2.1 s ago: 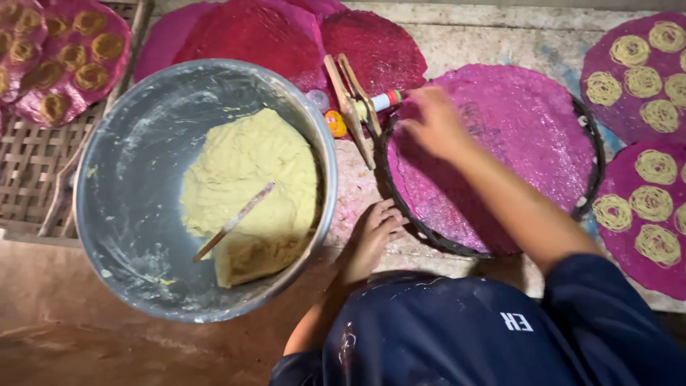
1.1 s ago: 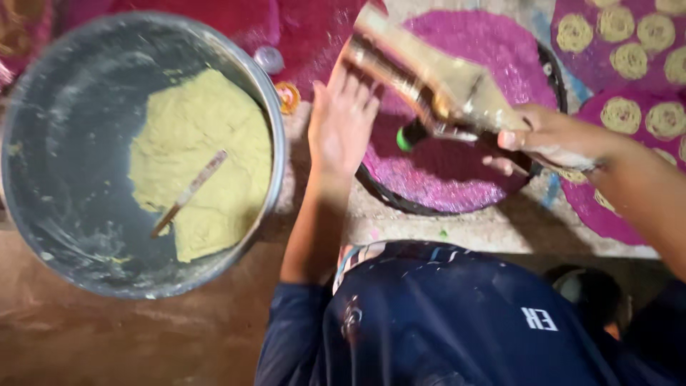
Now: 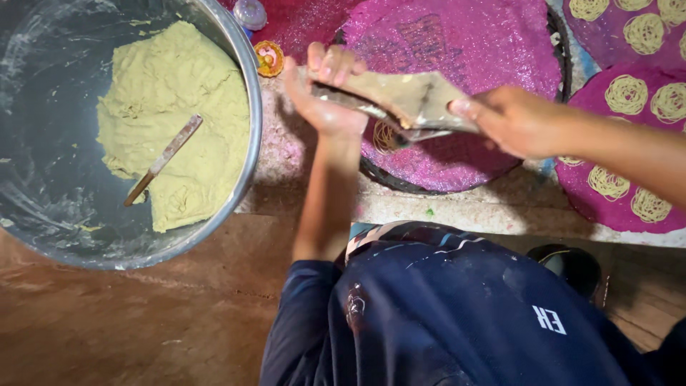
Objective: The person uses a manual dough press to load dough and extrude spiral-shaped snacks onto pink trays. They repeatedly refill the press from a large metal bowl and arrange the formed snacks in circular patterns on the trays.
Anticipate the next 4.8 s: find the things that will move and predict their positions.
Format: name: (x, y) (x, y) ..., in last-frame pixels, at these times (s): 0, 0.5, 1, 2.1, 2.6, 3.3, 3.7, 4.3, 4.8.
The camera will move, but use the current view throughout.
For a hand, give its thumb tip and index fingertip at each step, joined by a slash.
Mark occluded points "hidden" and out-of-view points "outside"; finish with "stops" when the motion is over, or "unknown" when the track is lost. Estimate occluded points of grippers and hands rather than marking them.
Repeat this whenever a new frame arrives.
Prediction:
wooden dough press: (413, 104) (426, 93) (424, 74) (544, 136) (380, 310) (71, 187) outside outside outside
flat wooden spatula: (163, 160) (163, 160) (163, 160) (163, 160) (163, 160) (130, 159) (111, 158) (170, 161) (209, 173)
left hand: (285, 59)/(315, 71) (300, 44)/(326, 57) (369, 101)/(370, 80) (408, 168)/(403, 128) (355, 261)/(380, 258) (68, 249)/(136, 228) (15, 201)/outside (22, 187)/outside outside
right hand: (453, 104)/(480, 137) (466, 96)/(489, 129) (461, 88)/(461, 93) (547, 227)/(554, 200) (488, 350)/(495, 282) (193, 87)/(193, 71) (111, 158)/(93, 147) (180, 168)/(188, 164) (226, 165)/(234, 161)

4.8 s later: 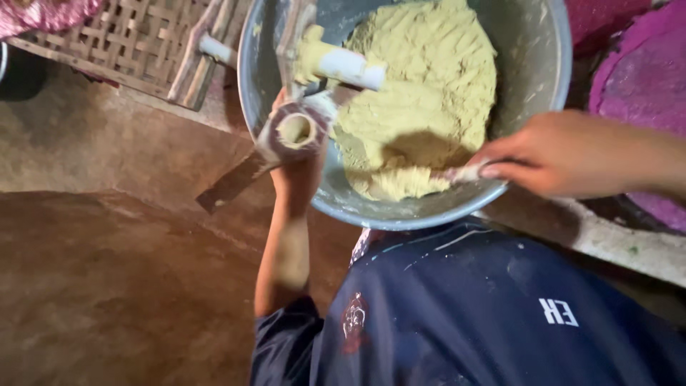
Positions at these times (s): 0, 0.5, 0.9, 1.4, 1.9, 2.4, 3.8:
wooden dough press: (303, 99) (367, 128) (355, 129) (322, 103) (333, 72) (325, 82) (344, 85)
flat wooden spatula: (456, 175) (461, 123) (471, 107) (359, 100) (397, 127) (433, 24) (429, 49)
left hand: (325, 119)/(300, 90) (405, 155)/(396, 114) (378, 146)/(361, 111) (346, 123)/(322, 94) (350, 117)/(315, 69) (335, 149)/(344, 116) (374, 124)/(307, 57)
right hand: (506, 175)/(493, 172) (426, 144)/(424, 133) (519, 128)/(510, 122) (432, 127)/(397, 100) (422, 149)/(401, 119) (474, 58)/(443, 15) (463, 83)/(446, 45)

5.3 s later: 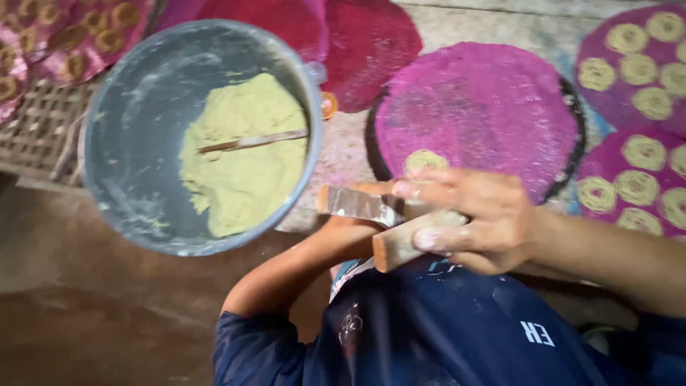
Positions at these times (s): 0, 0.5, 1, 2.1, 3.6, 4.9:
wooden dough press: (391, 223) (485, 175) (552, 135) (442, 120) (449, 109) (460, 84)
round black tray with pink liner: (477, 127) (477, 127) (471, 148) (485, 143) stops
left hand: (421, 231)/(426, 201) (462, 202)/(471, 167) (394, 154)/(386, 142) (370, 73)/(382, 72) (400, 108)/(421, 119) (391, 46)/(402, 48)
right hand: (446, 240)/(440, 225) (550, 220)/(485, 195) (590, 187)/(533, 165) (485, 139)/(481, 176) (491, 121)/(485, 137) (493, 92)/(497, 119)

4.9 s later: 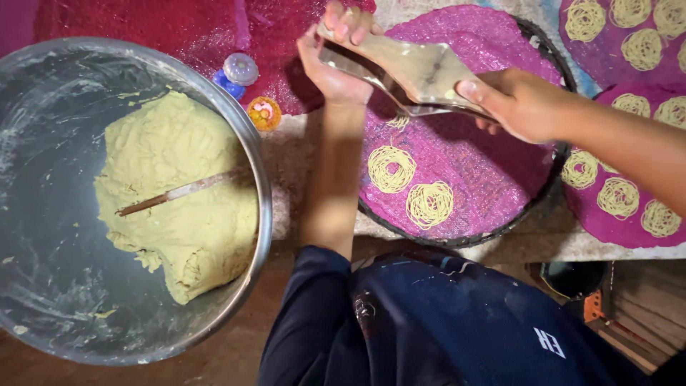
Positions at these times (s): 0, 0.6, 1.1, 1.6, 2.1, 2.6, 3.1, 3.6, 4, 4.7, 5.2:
wooden dough press: (418, 77) (408, 80) (423, 55) (475, 49) (558, 114) (579, 128) (513, 127) (383, 102) (376, 93) (398, 85) (399, 73)
round black tray with pink liner: (456, 127) (456, 127) (456, 127) (456, 127) (440, 136) (423, 134) (434, 137) stops
left hand: (314, 27)/(331, 29) (301, 21)/(320, 28) (324, 19)/(366, 11) (360, 123)/(360, 80) (333, 118)/(337, 97) (334, 198)/(324, 172) (360, 160)/(351, 123) (276, 53)/(308, 69) (264, 43)/(299, 59) (289, 38)/(320, 52) (355, 83)/(370, 73)
right hand: (464, 86)/(469, 113) (454, 88)/(462, 124) (472, 72)/(476, 99) (509, 82)/(493, 97) (597, 173)/(528, 149) (613, 185)/(547, 153) (555, 163)/(502, 159) (423, 109)/(426, 129) (415, 100)/(419, 115) (441, 88)/(448, 103) (440, 86)/(453, 108)

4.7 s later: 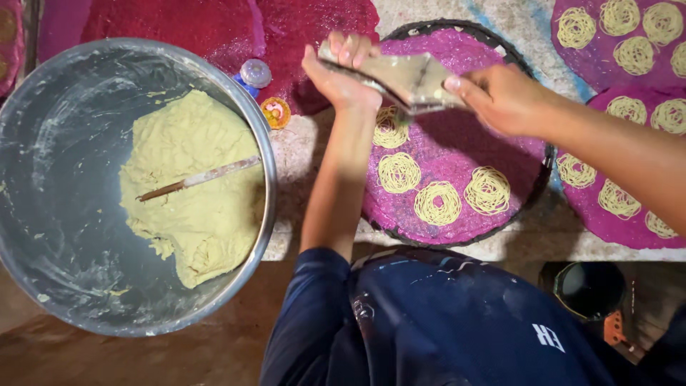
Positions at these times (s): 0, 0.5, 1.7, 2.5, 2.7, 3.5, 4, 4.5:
wooden dough press: (409, 83) (411, 71) outside outside outside outside (4, 280) (17, 273)
flat wooden spatula: (198, 179) (198, 179) (198, 179) (148, 190) (152, 156) (153, 249) (94, 225) (28, 269)
left hand: (306, 41)/(334, 53) (369, 85)/(384, 76) outside/(370, 359) (15, 306)/outside outside outside (47, 292)/outside (53, 277)/(6, 245)
right hand: (452, 84)/(459, 100) (451, 83)/(464, 105) outside/(427, 374) (153, 199)/(137, 188) (139, 182)/(133, 173) (168, 265)/(173, 261) (92, 235)/(98, 209) (16, 283)/(25, 277)

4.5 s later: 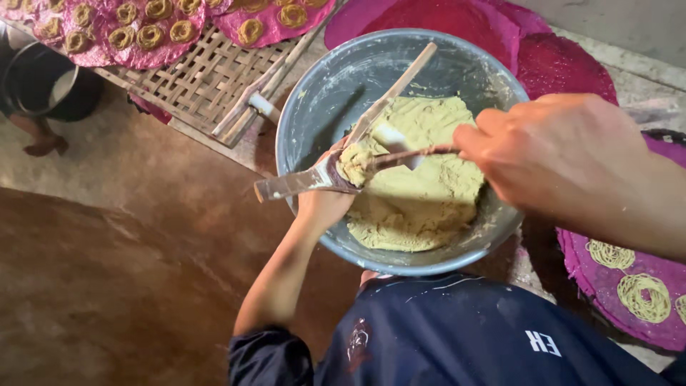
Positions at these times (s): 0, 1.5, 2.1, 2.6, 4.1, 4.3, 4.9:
wooden dough press: (352, 155) (362, 114) (384, 100) (449, 113) outside outside outside
flat wooden spatula: (450, 149) (487, 148) (432, 157) (428, 186) stops
round black tray with pink liner: (638, 247) (638, 247) (638, 247) (638, 247) (650, 240) (625, 242) (587, 208)
left hand: (370, 171)/(362, 133) (380, 142)/(378, 89) (390, 133)/(388, 84) (428, 172)/(440, 156) (626, 172)/(618, 124) (589, 177)/(578, 156) (537, 146)/(527, 135)
right hand: (470, 150)/(469, 151) (478, 165)/(476, 150) (448, 165)/(437, 138) (535, 168)/(539, 105) outside outside outside

